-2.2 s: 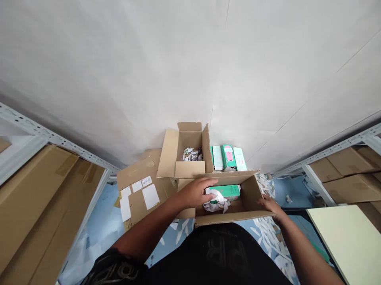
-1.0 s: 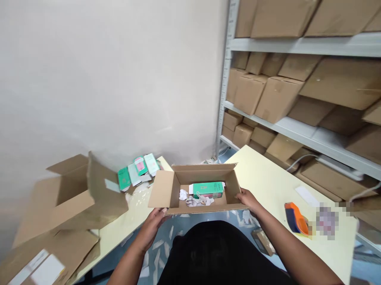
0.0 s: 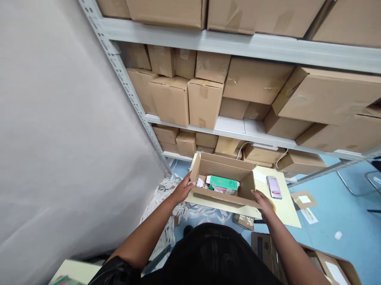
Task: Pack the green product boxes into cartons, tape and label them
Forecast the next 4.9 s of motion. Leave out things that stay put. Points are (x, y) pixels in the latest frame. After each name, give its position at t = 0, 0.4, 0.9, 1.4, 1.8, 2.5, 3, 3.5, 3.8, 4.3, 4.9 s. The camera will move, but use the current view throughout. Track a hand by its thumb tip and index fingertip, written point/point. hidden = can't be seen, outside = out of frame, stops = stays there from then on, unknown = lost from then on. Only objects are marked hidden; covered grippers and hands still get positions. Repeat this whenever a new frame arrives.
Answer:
brown cardboard carton: (224, 184) (230, 178) (231, 177) (230, 179) (232, 180) (236, 180) (232, 180) (221, 184) (221, 184) (221, 184) (225, 182)
orange and blue tape dispenser: (267, 205) (267, 205) (267, 205) (267, 205) (262, 204) (264, 200) (249, 178) (224, 173) (223, 173) (230, 172) (229, 174)
left hand: (196, 182)/(197, 172) (198, 184)/(204, 174) (204, 172)/(198, 160) (209, 172)/(208, 171) (213, 171)/(215, 172) (219, 170)/(216, 171) (218, 166)/(219, 170) (212, 159)/(213, 164) (210, 164)/(209, 167) (186, 166)/(188, 166) (203, 164)/(202, 159)
right hand: (252, 191)/(251, 191) (263, 200)/(265, 187) (251, 188)/(257, 180) (251, 187)/(259, 180) (264, 207)/(266, 202) (268, 203)/(268, 206) (257, 170)/(256, 180) (224, 167)/(232, 175) (221, 167)/(229, 175) (226, 166)/(235, 172) (225, 167)/(234, 174)

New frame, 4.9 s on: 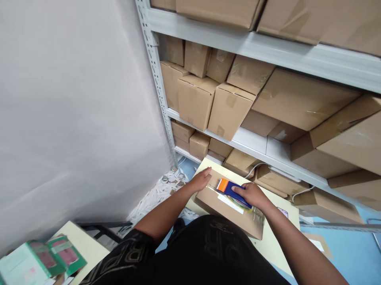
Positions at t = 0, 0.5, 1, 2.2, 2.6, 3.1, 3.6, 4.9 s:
brown cardboard carton: (229, 207) (234, 202) (239, 199) (233, 199) (230, 200) (228, 191) stops
orange and blue tape dispenser: (234, 194) (256, 203) (306, 236) (265, 224) (265, 227) (265, 227) (263, 225) hidden
left hand: (210, 174)/(210, 168) (213, 177)/(212, 167) (214, 175)/(211, 166) (213, 174)/(211, 171) (212, 176)/(210, 175) (203, 192)/(203, 178) (197, 206)/(199, 196) (257, 217)/(256, 214)
right hand: (232, 187)/(240, 197) (254, 198)/(263, 208) (301, 227)/(309, 240) (261, 223)/(259, 221) (258, 214)/(254, 211) (244, 224)/(249, 213) (256, 230)/(262, 227) unknown

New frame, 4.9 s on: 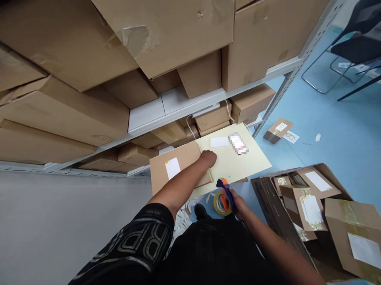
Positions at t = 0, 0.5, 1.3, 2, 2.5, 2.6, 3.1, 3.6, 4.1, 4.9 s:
brown cardboard carton: (177, 168) (175, 169) (183, 171) (188, 162) (190, 159) (189, 160) (188, 169) (181, 165) (190, 164) (182, 166)
orange and blue tape dispenser: hidden hidden (216, 173) (211, 208) (221, 197) (223, 195) (226, 185) (216, 165) (220, 193) (220, 189)
left hand: (214, 165)/(213, 163) (204, 158)/(206, 154) (178, 208)/(177, 187) (201, 189)/(191, 171) (204, 196)/(199, 174) (193, 201)/(196, 180) (187, 205)/(184, 187) (191, 193)/(183, 172) (208, 187)/(199, 170) (196, 193)/(187, 173)

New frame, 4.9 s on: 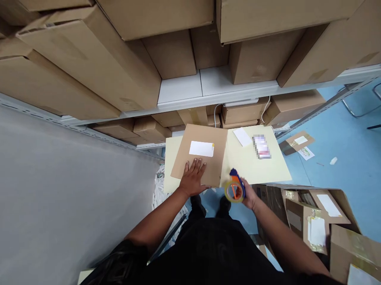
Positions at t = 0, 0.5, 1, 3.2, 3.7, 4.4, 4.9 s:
orange and blue tape dispenser: (235, 187) (235, 175) (231, 200) hidden (256, 190) (232, 132) (202, 83)
left hand: (210, 185)/(206, 162) (208, 193)/(214, 172) (210, 183)/(212, 165) (209, 188)/(213, 169) (206, 192)/(213, 173) stops
right hand: (238, 177)/(231, 181) (238, 167)/(230, 170) (232, 187)/(226, 193) unknown

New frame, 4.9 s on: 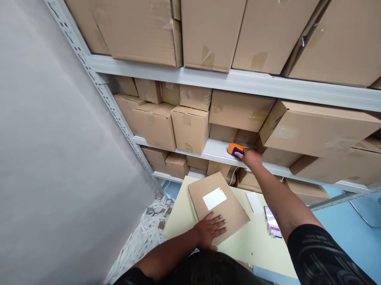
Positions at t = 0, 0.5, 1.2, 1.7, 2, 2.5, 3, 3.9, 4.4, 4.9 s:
brown cardboard carton: (217, 206) (217, 206) (220, 217) (217, 215) (220, 202) (218, 207) (220, 205) (224, 199) stops
left hand: (219, 250)/(228, 229) (213, 215)/(216, 206) (195, 202)/(191, 207) (199, 184)/(200, 185) (193, 199)/(193, 193) (191, 206)/(191, 197) (192, 204)/(191, 196) (264, 211)/(263, 208) (262, 206)/(260, 206) unknown
right hand: (235, 153)/(244, 154) (247, 198)/(249, 202) (245, 212)/(244, 218) (251, 201)/(249, 205) (250, 215)/(253, 213) (247, 222)/(252, 216) (255, 224)/(251, 219) (260, 245)/(259, 250) (265, 248)/(263, 250) (266, 247)/(265, 251)

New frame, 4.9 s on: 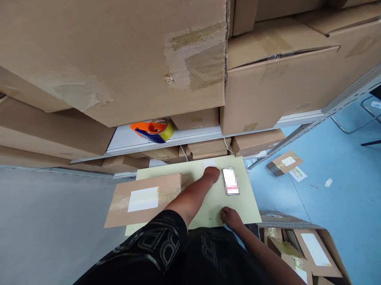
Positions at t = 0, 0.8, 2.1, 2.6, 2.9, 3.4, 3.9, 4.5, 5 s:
white shipping label: (210, 164) (213, 171) (213, 171) (217, 192) (219, 187) (170, 227) outside outside outside
right hand: (222, 212)/(221, 216) (223, 211)/(220, 214) (224, 178)/(218, 177) (226, 183)/(218, 180) (225, 181)/(220, 174) (170, 232)/(171, 212) outside outside outside

